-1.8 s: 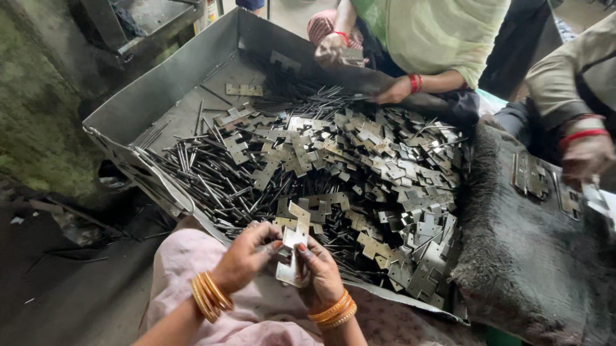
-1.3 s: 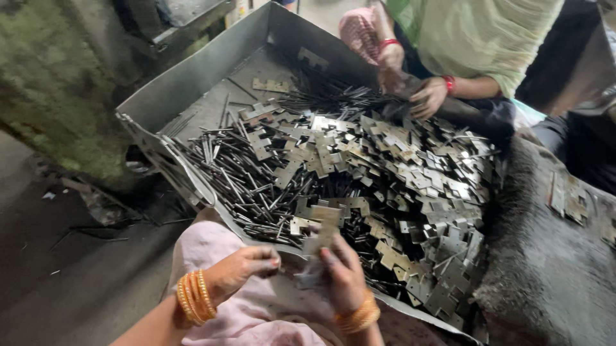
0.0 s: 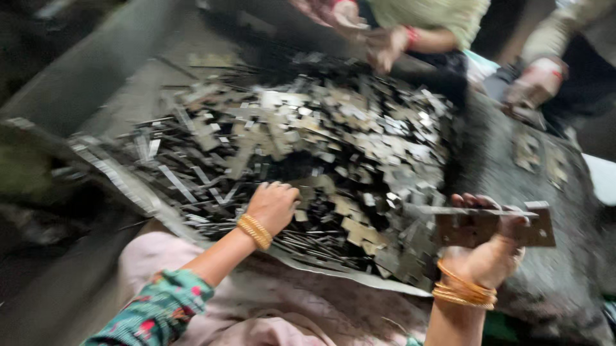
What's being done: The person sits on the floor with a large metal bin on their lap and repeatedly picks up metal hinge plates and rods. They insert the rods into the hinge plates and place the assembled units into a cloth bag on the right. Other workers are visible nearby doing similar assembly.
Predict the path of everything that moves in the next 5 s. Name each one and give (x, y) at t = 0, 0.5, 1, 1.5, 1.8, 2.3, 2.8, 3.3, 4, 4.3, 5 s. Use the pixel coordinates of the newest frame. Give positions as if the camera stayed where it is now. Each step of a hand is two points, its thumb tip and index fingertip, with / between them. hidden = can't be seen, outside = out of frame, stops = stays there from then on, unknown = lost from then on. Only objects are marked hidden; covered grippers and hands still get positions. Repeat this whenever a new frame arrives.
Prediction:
notched steel hinge plate: (494, 229) (403, 276) (366, 275) (333, 253) (338, 269) (532, 229) (527, 237) hidden hidden hidden hidden
steel hinge rod: (472, 211) (394, 272) (351, 278) (428, 258) (467, 248) (522, 234) (516, 234) hidden hidden hidden hidden
notched steel hinge plate: hidden (348, 211) (375, 238) (332, 248) (336, 266) (539, 227) (533, 238) hidden hidden hidden hidden
notched steel hinge plate: hidden (281, 197) (281, 197) (281, 197) (281, 197) (281, 197) (326, 201) (308, 234) (361, 258) (339, 247) (335, 252)
steel hinge rod: hidden hidden hidden hidden hidden hidden hidden hidden (347, 262) (327, 246) hidden
notched steel hinge plate: hidden hidden hidden hidden hidden hidden hidden hidden (344, 208) (323, 220) (330, 250)
left hand: (297, 204)/(293, 200) (343, 235)/(329, 224) (347, 257)/(360, 243) (322, 255)/(321, 243) (320, 258)/(325, 250) (263, 181)/(268, 171) (311, 202)/(308, 201) (280, 189)/(279, 191) (325, 203)/(322, 203) (315, 212)/(313, 205) (312, 230)/(318, 226)
right hand: (510, 219)/(490, 208) (404, 259)/(392, 250) (387, 250)/(359, 237) (338, 235)/(335, 220) (340, 275)/(344, 253) (527, 232)/(552, 240) (329, 201)/(321, 189) (319, 237)/(319, 237) (369, 236)/(357, 229) (359, 224)/(338, 218) (344, 259)/(346, 242)

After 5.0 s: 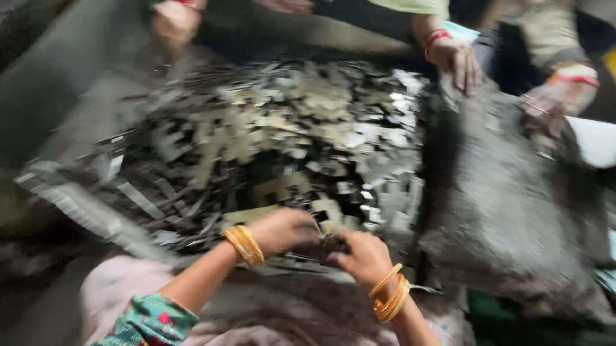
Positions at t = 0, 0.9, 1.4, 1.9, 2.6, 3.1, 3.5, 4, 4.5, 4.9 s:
notched steel hinge plate: (325, 250) (494, 206) (494, 206) (494, 206) hidden hidden hidden hidden hidden hidden
notched steel hinge plate: (322, 247) (498, 208) (498, 208) (498, 208) hidden hidden hidden hidden hidden hidden
notched steel hinge plate: (282, 187) (306, 184) (307, 190) (371, 203) (384, 237) (434, 257) (373, 259) (330, 250) (355, 264) (490, 202)
steel hinge rod: hidden hidden hidden hidden (376, 226) (431, 252) (368, 256) (320, 244) hidden hidden
notched steel hinge plate: hidden hidden hidden hidden hidden hidden (334, 211) (326, 255) (352, 262) (495, 205)
left hand: (300, 229)/(307, 224) (281, 200)/(283, 180) (250, 192)/(248, 183) (313, 209)/(311, 209) (290, 205)/(281, 205) (312, 202)/(307, 201) (317, 209)/(311, 199) (319, 262)/(313, 244) (333, 248)/(335, 238) (307, 204)/(306, 205)
right hand: (335, 256)/(337, 238) (311, 205)/(299, 193) (323, 199)/(320, 194) (373, 186)/(357, 186) (388, 219)/(381, 214) (448, 242)/(437, 231) (380, 241)/(371, 230) (334, 237)/(332, 224) (373, 281)/(373, 263) (482, 211)/(512, 206)

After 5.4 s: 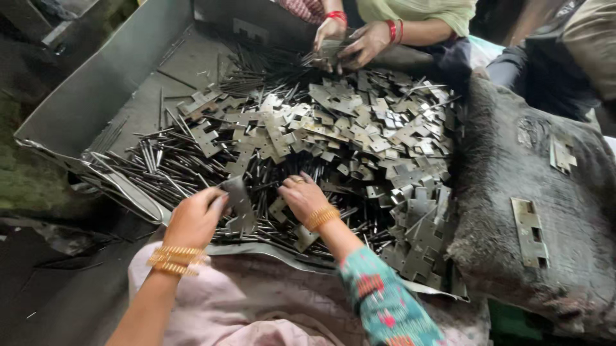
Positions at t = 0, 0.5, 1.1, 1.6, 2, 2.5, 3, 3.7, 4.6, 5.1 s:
notched steel hinge plate: (238, 203) (251, 201) (260, 194) (336, 228) (323, 233) (491, 233) (546, 223) hidden hidden hidden
notched steel hinge plate: (300, 181) (332, 174) (360, 205) (352, 226) (329, 235) (495, 235) (544, 227) hidden hidden hidden
long steel hinge plate: hidden hidden hidden hidden hidden hidden hidden (275, 155) (260, 114) (240, 94)
left hand: (224, 197)/(225, 197) (237, 197)/(245, 197) (256, 209)/(252, 195) (333, 245)/(331, 227) (308, 247)/(309, 238) (350, 261)/(344, 239) (308, 264)/(307, 259) (213, 177)/(208, 173) (195, 184)/(182, 171) (174, 178)/(156, 161)
right hand: (287, 194)/(282, 189) (333, 185)/(323, 178) (349, 195)/(346, 198) (361, 215)/(341, 207) (342, 222)/(345, 207) (490, 252)/(500, 248) (512, 178)/(528, 178) (289, 174)/(284, 162) (246, 142)/(252, 134) (253, 124)/(250, 99)

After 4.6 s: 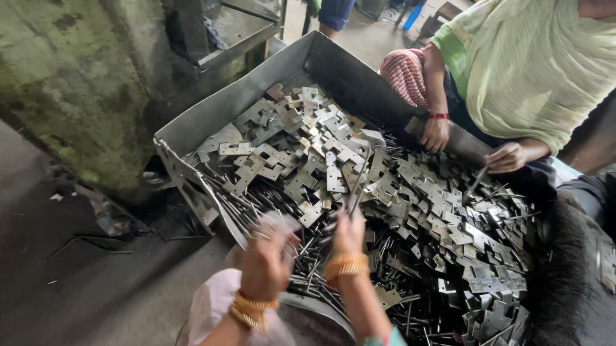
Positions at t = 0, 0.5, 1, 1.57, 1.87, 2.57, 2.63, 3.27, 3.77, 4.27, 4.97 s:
long steel hinge plate: (359, 183) (337, 154) (309, 156) (329, 227) (264, 194) hidden hidden hidden hidden hidden hidden
notched steel hinge plate: hidden hidden hidden hidden hidden hidden hidden (459, 294) (399, 292) (436, 333) (423, 340)
notched steel hinge plate: (387, 297) (387, 297) (387, 297) (387, 297) (387, 297) (387, 297) (387, 297) (387, 297) (387, 297) (373, 292) (427, 337)
left hand: (291, 235)/(283, 218) (261, 215)/(252, 194) (260, 213)/(251, 198) (244, 217)/(242, 205) (161, 271)/(162, 258) (185, 265)/(184, 253) (216, 259)/(215, 246) (378, 324)/(393, 313) (363, 291)/(358, 287) (363, 288)/(355, 277) (448, 321)/(442, 312)
right hand: (338, 205)/(342, 197) (339, 184)/(344, 161) (332, 193)/(331, 165) (362, 258)/(356, 224) (272, 237)/(267, 206) (283, 231)/(286, 234) (288, 232)/(290, 234) (448, 291)/(441, 280) (412, 319)/(410, 315) (451, 318)/(443, 307) (458, 331)/(429, 307)

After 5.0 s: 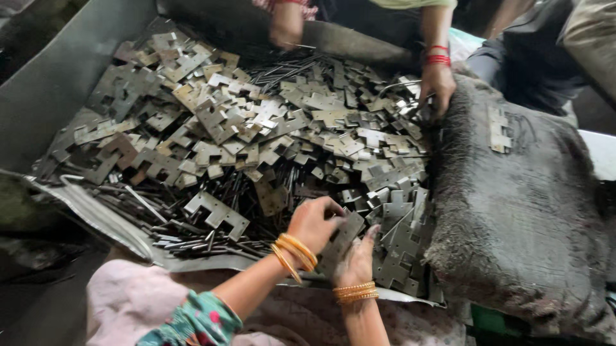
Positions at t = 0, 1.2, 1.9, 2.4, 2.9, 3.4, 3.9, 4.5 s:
notched steel hinge plate: (341, 243) (512, 205) (524, 215) (524, 215) (524, 215) hidden hidden hidden
notched steel hinge plate: (339, 239) (515, 208) (531, 219) (531, 219) (531, 219) hidden hidden hidden
notched steel hinge plate: hidden (253, 207) (311, 208) (324, 196) (324, 212) (365, 248) (332, 257) (311, 250)
notched steel hinge plate: hidden hidden hidden hidden hidden (330, 198) (353, 226) (306, 248)
left hand: (342, 219)/(338, 213) (229, 212)/(232, 211) (254, 208)/(256, 200) (302, 189)/(300, 188) (311, 187)/(310, 179) (313, 200)/(312, 201) (344, 235)/(352, 227) (309, 262)/(292, 232)
right hand: (365, 224)/(340, 214) (491, 209)/(498, 195) (334, 212)/(335, 210) (338, 211)/(339, 210) (340, 218)/(339, 215) (367, 236)/(359, 227) (366, 228)/(336, 219) (332, 233)/(317, 227)

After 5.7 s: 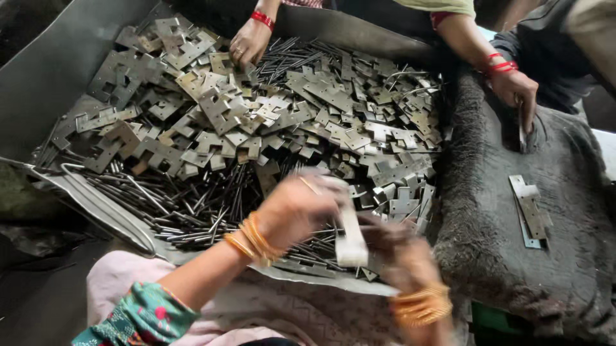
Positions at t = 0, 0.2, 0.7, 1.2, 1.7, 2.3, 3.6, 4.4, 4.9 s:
notched steel hinge plate: (349, 231) (329, 248) (312, 203) (397, 265) (369, 266) (330, 243) (509, 216) stops
notched steel hinge plate: hidden hidden hidden hidden (375, 190) (332, 236) (514, 218) stops
notched steel hinge plate: hidden hidden hidden hidden hidden hidden (296, 230) (386, 244) (338, 252)
steel hinge rod: hidden hidden hidden (388, 264) (361, 269) (307, 277) hidden hidden hidden
steel hinge rod: hidden hidden hidden hidden hidden hidden hidden (375, 239) (329, 240)
left hand: (331, 213)/(343, 212) (313, 236)/(323, 234) (295, 182)/(294, 178) (368, 180)/(367, 176) (363, 202)/(369, 199) (334, 238)/(338, 214) (278, 220)/(279, 221) (364, 180)/(352, 182) (319, 258)/(314, 243)
right hand: (386, 235)/(374, 222) (350, 213)/(326, 206) (322, 216)/(323, 215) (402, 252)/(397, 239) (381, 258)/(373, 244) (360, 230)/(333, 220) (325, 263)/(328, 219) (384, 227)/(381, 216) (350, 235)/(332, 221)

